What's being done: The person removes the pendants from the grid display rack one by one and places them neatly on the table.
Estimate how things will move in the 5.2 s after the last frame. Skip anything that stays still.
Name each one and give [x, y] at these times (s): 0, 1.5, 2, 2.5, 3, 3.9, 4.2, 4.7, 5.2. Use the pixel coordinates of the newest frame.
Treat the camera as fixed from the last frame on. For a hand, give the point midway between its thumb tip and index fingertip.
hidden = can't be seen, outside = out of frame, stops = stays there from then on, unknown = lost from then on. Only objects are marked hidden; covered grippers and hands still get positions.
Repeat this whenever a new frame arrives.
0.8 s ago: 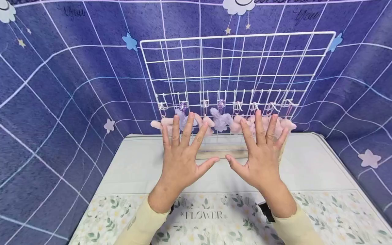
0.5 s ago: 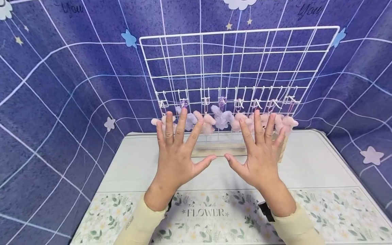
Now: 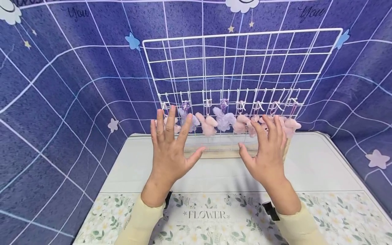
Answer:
pink plush bunny pendant: [292, 127] [292, 127] [282, 124] [282, 125] [282, 127] [286, 133] [290, 133] [283, 143] [276, 154]
left hand: [193, 131] [147, 108] [153, 111] [160, 114] [163, 118] [167, 121] stops
right hand: [243, 132] [274, 122] [282, 121] [284, 115] [284, 116] [290, 115] [292, 114] [284, 124] [272, 135]

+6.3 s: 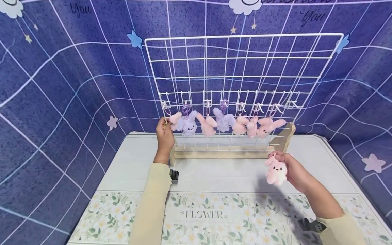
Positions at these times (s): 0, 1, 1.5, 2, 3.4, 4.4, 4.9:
pink plush bunny pendant: [275, 176] [279, 187] [282, 195] stops
pink plush bunny pendant: [266, 127] [266, 127] [266, 127] [266, 127] [266, 127] [275, 130] [279, 127]

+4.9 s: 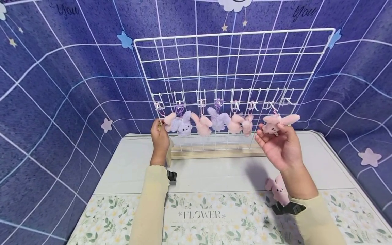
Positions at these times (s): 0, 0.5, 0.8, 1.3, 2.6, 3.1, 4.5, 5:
pink plush bunny pendant: [274, 125] [274, 127] [272, 127] [267, 131] [258, 142] [256, 147] [260, 183] [261, 189]
right hand: [269, 122] [270, 126] [268, 127] [266, 132] [261, 134] [256, 143] [258, 175] [260, 181]

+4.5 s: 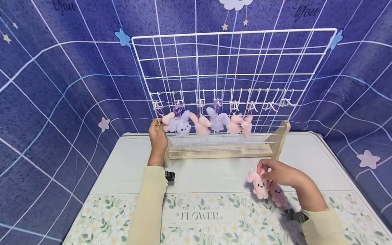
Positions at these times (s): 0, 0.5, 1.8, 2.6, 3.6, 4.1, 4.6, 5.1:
pink plush bunny pendant: [259, 185] [260, 191] [264, 192] stops
pink plush bunny pendant: [247, 126] [247, 126] [247, 126] [243, 130] [255, 130] [259, 130] [258, 133] [252, 143]
right hand: [256, 177] [258, 183] [247, 137] [235, 136] [242, 125] [246, 123] [243, 128] [242, 133]

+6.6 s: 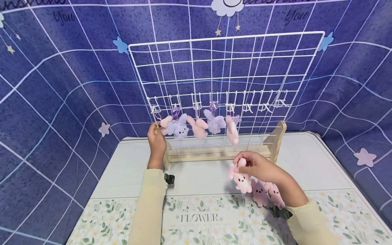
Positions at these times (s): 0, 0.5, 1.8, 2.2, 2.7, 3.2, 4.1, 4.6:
pink plush bunny pendant: [242, 178] [241, 184] [244, 192] stops
right hand: [232, 167] [233, 173] [239, 179] [233, 161] [230, 138] [228, 127] [232, 119] [233, 120]

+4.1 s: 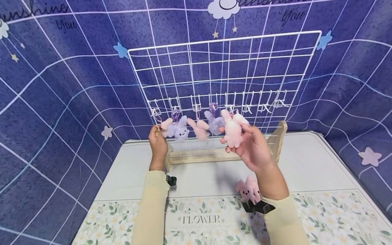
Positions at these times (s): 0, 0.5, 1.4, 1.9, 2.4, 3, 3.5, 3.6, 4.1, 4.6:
pink plush bunny pendant: [233, 131] [235, 131] [233, 140] [231, 151] [230, 154] [229, 163] [229, 172] [229, 174] [228, 181] [227, 186]
right hand: [231, 119] [231, 121] [224, 141] [230, 154] [228, 154] [227, 164] [225, 171] [225, 172] [221, 176] [219, 181]

